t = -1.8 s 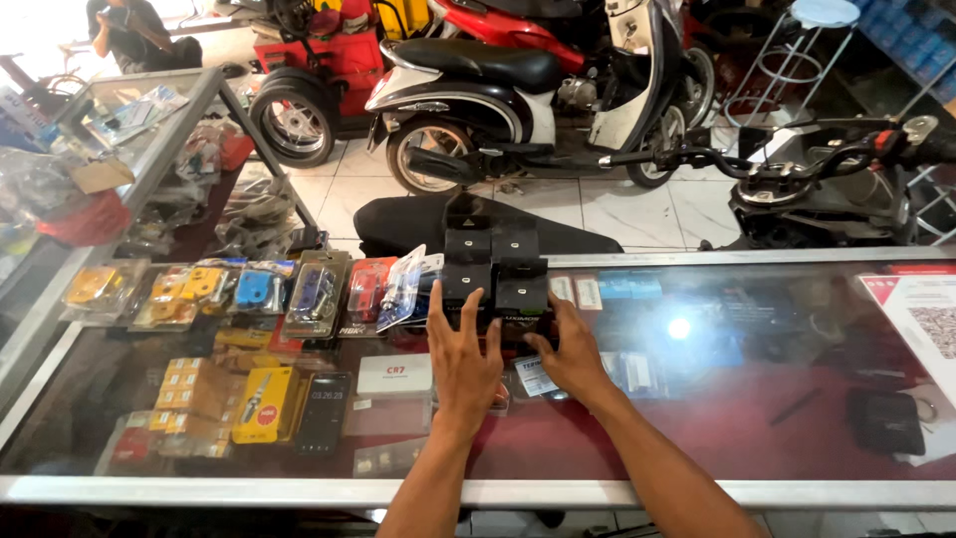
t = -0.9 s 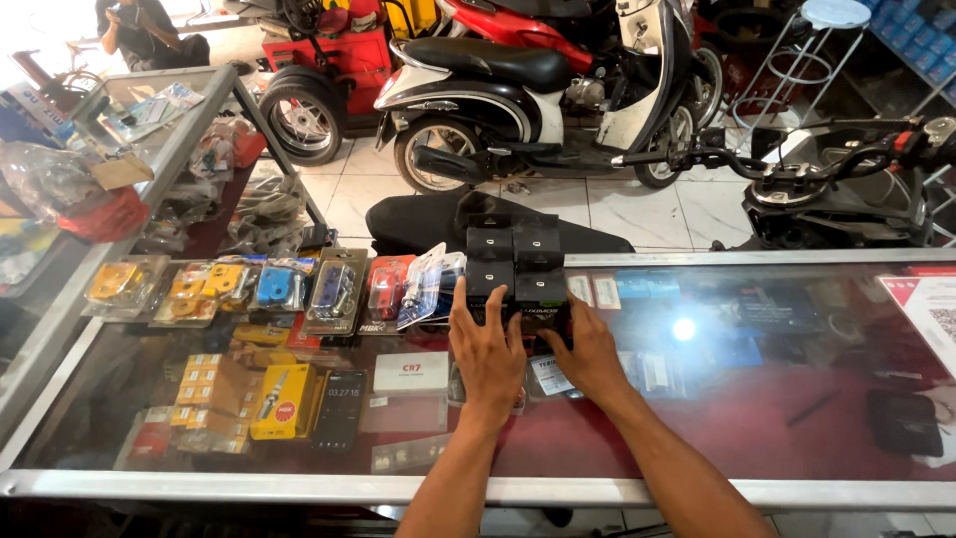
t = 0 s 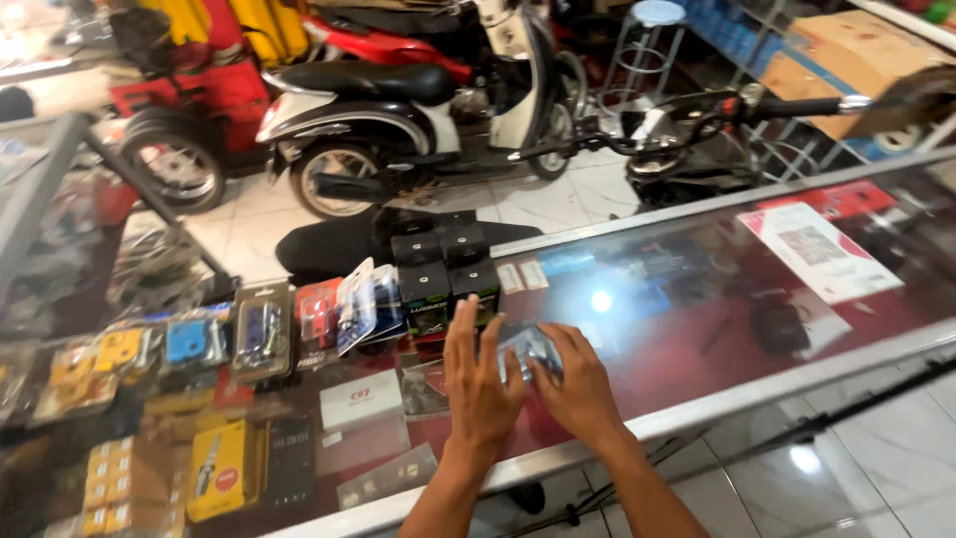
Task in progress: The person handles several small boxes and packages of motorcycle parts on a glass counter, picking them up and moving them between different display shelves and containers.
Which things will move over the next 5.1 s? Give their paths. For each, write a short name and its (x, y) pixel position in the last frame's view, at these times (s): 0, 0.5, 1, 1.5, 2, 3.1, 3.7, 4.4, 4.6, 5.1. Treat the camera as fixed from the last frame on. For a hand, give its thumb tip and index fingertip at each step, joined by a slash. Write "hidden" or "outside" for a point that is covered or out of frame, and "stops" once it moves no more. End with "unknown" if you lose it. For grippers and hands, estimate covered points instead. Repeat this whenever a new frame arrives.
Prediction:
left hand: (508, 351)/(500, 315) (610, 457)/(618, 413) outside outside outside unknown
right hand: (532, 362)/(541, 323) (626, 466)/(650, 427) outside outside outside unknown

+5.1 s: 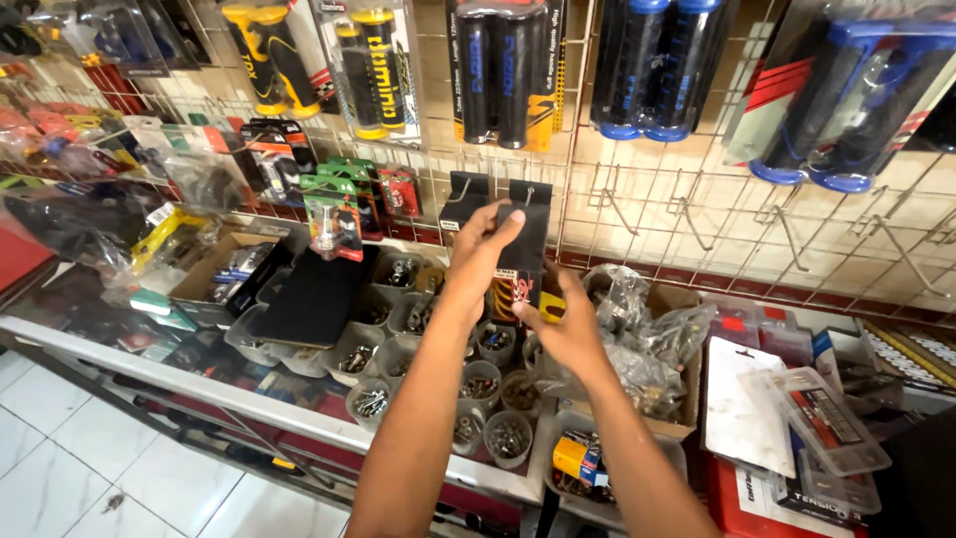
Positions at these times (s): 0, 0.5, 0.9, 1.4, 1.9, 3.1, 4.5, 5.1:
black box with yellow spring picture: (517, 266) (517, 281) (516, 284) (516, 279) (513, 271) (506, 336) outside outside
left hand: (517, 216)/(516, 204) (521, 219)/(526, 214) (522, 218)/(524, 210) (520, 214)/(524, 208) (514, 207)/(525, 208) (514, 364)/(494, 327) outside outside
right hand: (516, 306)/(543, 258) (517, 325)/(538, 276) (516, 323)/(538, 273) (517, 320)/(539, 269) (513, 311)/(540, 260) (521, 374)/(526, 321) outside outside

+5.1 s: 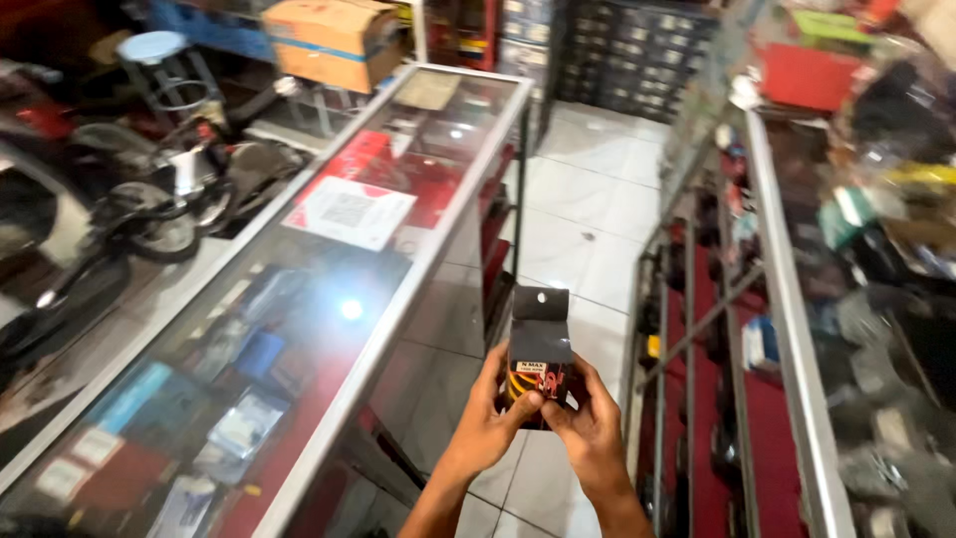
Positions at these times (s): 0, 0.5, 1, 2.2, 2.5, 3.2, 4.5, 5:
black box with yellow spring picture: (539, 363) (449, 368) (322, 414) (72, 440) (39, 446) outside (2, 458) (2, 458)
left hand: (540, 396)/(522, 340) (467, 407)/(421, 355) (347, 460)/(276, 425) outside outside outside (8, 515)/outside (173, 488)/(118, 452)
right hand: (542, 403)/(557, 355) (467, 401)/(463, 353) (346, 452)/(325, 399) (98, 460)/(51, 416) (63, 458)/outside (40, 474)/outside (95, 462)/(54, 423) (200, 464)/(164, 427)

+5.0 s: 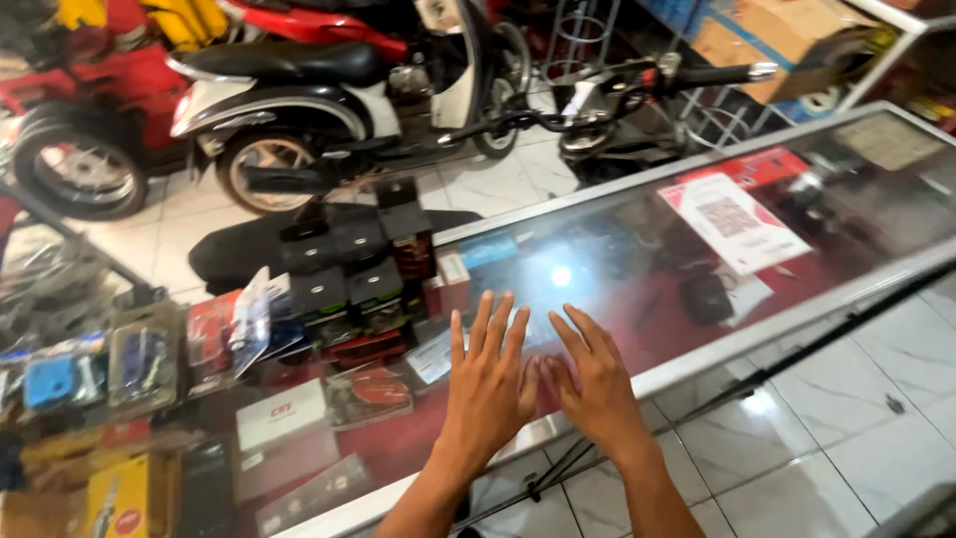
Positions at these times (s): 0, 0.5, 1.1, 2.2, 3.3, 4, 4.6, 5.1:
left hand: (531, 365)/(523, 311) (718, 471)/(729, 420) outside outside unknown
right hand: (551, 361)/(552, 315) (735, 479)/(759, 433) outside outside unknown

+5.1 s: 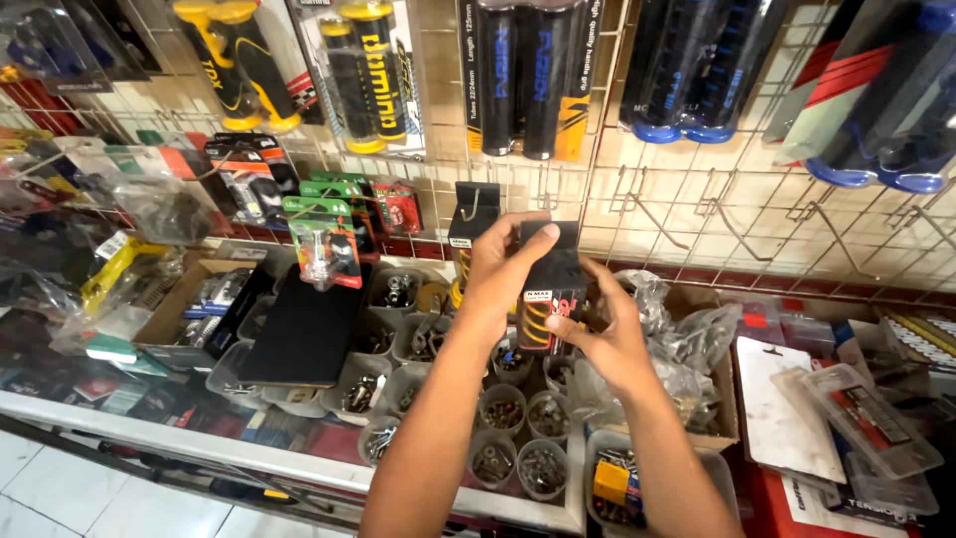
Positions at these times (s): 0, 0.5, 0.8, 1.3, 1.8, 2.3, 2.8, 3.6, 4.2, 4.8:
black box with yellow spring picture: (550, 294) (544, 298) (541, 305) (528, 318) (475, 351) (373, 496) outside hidden hidden hidden
left hand: (551, 233)/(550, 221) (546, 223)/(554, 225) (538, 233)/(542, 212) (537, 379)/(510, 313) (502, 398)/(470, 353) (422, 537)/(360, 470) outside outside unknown
right hand: (548, 324)/(572, 260) (544, 329)/(568, 261) (542, 336)/(566, 270) (529, 351)/(546, 291) (496, 390)/(493, 327) (412, 513)/(408, 427) outside outside unknown

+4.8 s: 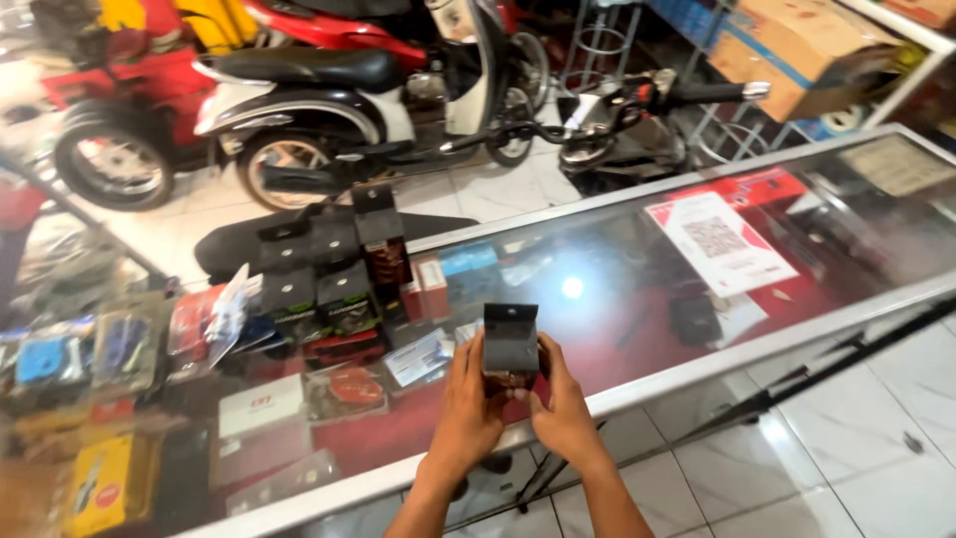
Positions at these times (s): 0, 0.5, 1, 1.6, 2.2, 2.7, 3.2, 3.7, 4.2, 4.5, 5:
black box with yellow spring picture: (509, 350) (437, 310) (386, 276) (383, 265) (382, 260) (383, 255) (383, 255) (379, 270) stops
left hand: (503, 397)/(482, 325) (437, 358)/(402, 305) (375, 300)/(335, 241) (395, 276)/(328, 194) (392, 278)/(337, 190) (389, 276)/(343, 193) (388, 276)/(346, 198) (394, 273)/(339, 206) (496, 370)/(472, 307) (538, 435)/(530, 368) outside/(602, 515)
right hand: (524, 392)/(535, 331) (469, 350)/(462, 288) (409, 309)/(407, 260) (401, 307)/(407, 258) (394, 304)/(400, 263) (386, 302)/(398, 271) (391, 301)/(404, 274) (405, 307)/(417, 281) (506, 372)/(501, 335) (546, 434)/(554, 393) outside

